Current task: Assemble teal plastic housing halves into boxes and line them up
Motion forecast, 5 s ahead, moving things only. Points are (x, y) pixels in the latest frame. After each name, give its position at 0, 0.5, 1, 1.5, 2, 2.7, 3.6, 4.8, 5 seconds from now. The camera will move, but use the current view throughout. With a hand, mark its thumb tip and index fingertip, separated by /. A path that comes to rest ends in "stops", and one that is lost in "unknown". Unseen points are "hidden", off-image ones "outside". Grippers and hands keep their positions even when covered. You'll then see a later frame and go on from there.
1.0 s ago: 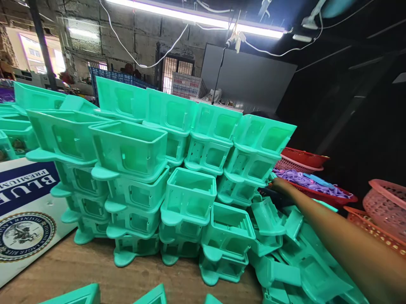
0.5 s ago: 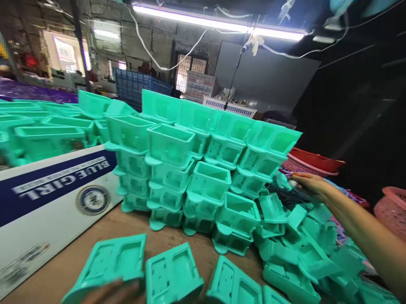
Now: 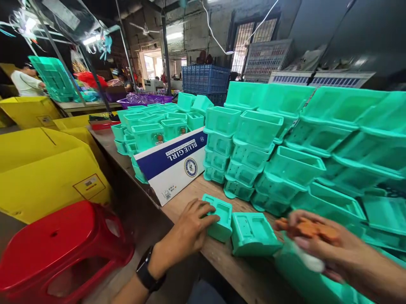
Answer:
handful of small orange figures: (311, 230) (259, 211) (278, 226) (292, 239) (296, 244) (332, 241) outside outside outside
small orange figure: (282, 224) (235, 208) (230, 209) (225, 210) (220, 210) stops
small orange figure: hidden hidden hidden hidden hidden hidden (367, 281) (333, 276) (333, 276)
teal plastic housing: (218, 217) (207, 213) (224, 224) (206, 212) (209, 211) stops
left hand: (208, 224)/(223, 220) (234, 209)/(237, 206) (232, 217)/(225, 211) (234, 239)/(245, 240) (283, 245)/(287, 241) (264, 241)/(264, 244) (367, 277)/(380, 280) outside outside
right hand: (281, 238)/(279, 233) (241, 217)/(244, 212) (262, 235)/(262, 224) (289, 251)/(276, 240) (275, 253)/(279, 244) (312, 232)/(287, 229) (362, 286)/(319, 250) outside outside

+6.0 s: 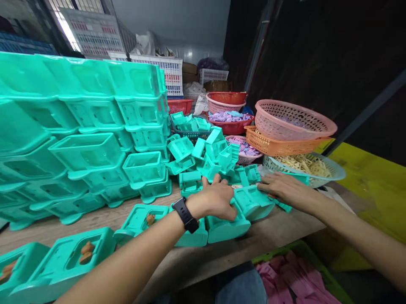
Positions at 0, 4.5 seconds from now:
right hand: (264, 189)/(258, 192) (17, 210)/(55, 201)

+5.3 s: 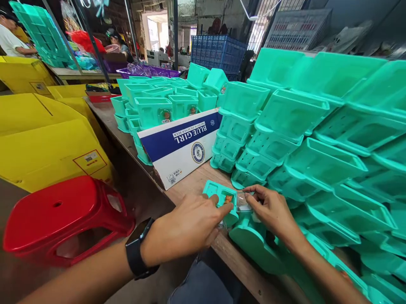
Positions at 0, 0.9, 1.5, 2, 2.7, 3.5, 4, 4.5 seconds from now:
handful of clear plastic covers: hidden hidden hidden (207, 198) (198, 214) (205, 237) (210, 248) (234, 302)
clear plastic cover: (244, 201) (235, 203) (229, 210) hidden hidden hidden (227, 200) (227, 200)
left hand: (217, 224)/(232, 207) (220, 211)/(229, 211) (220, 212)/(229, 207) (217, 206)/(226, 189) (215, 195)/(210, 193) (225, 221)/(214, 214) (216, 215)/(223, 224) (258, 268)/(259, 271)
right hand: (246, 194)/(241, 195) (244, 196)/(239, 196) (245, 197)/(240, 197) (240, 193)/(237, 190) (224, 202)/(221, 202) (230, 215)/(215, 198) (238, 256)/(227, 224) (263, 284)/(261, 282)

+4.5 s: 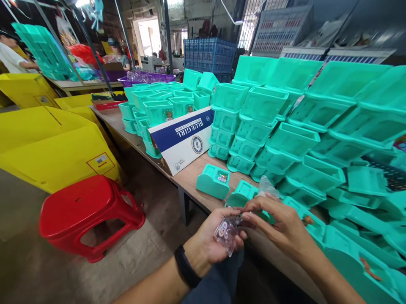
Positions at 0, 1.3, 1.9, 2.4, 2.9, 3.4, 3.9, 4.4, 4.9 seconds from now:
handful of clear plastic covers: (227, 233) hidden hidden hidden hidden hidden (278, 233) (293, 242) hidden
clear plastic cover: (237, 221) (280, 206) (277, 205) (270, 204) (256, 196) (255, 200) (265, 199) stops
clear plastic cover: hidden hidden hidden hidden hidden hidden (288, 225) (324, 279) (331, 237)
left hand: (243, 212)/(244, 214) (263, 211)/(262, 206) (260, 209)/(260, 202) (260, 209)/(263, 205) (249, 206)/(253, 190) (252, 205)/(259, 196) (279, 243)/(291, 197) (318, 255)/(321, 262) (304, 215)/(300, 220)
right hand: (243, 213)/(244, 218) (278, 193)/(284, 201) (279, 193)/(281, 201) (275, 191)/(277, 197) (268, 208)/(255, 200) (266, 211)/(253, 200) (288, 222)/(278, 218) (325, 258)/(319, 257) (341, 234)/(313, 219)

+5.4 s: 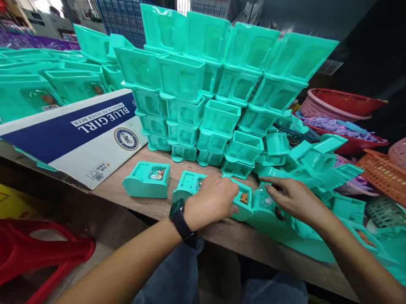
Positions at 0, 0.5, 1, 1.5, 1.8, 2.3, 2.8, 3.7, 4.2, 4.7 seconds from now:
handful of clear plastic covers: hidden hidden hidden hidden hidden hidden (208, 216) hidden hidden (259, 239)
clear plastic cover: (263, 198) (254, 196) (254, 196) (251, 196) (249, 197) (245, 198) (240, 200) hidden hidden (239, 198)
left hand: (235, 209)/(227, 201) (234, 210)/(231, 210) (232, 206)/(232, 209) (235, 208)/(234, 211) (234, 208)/(233, 209) (224, 205)/(225, 206) (218, 173)/(223, 187) unknown
right hand: (265, 186)/(255, 183) (254, 186)/(253, 188) (254, 188)/(253, 188) (254, 191)/(251, 189) (249, 185)/(247, 184) (237, 205)/(228, 195) (244, 215)/(235, 201) unknown

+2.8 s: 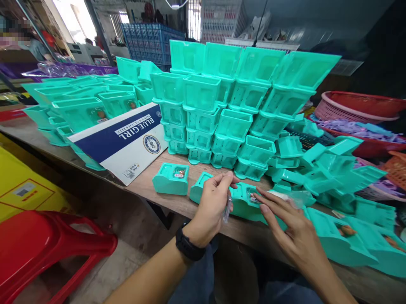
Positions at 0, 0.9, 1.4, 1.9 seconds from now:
handful of clear plastic covers: (227, 209) hidden hidden (275, 234)

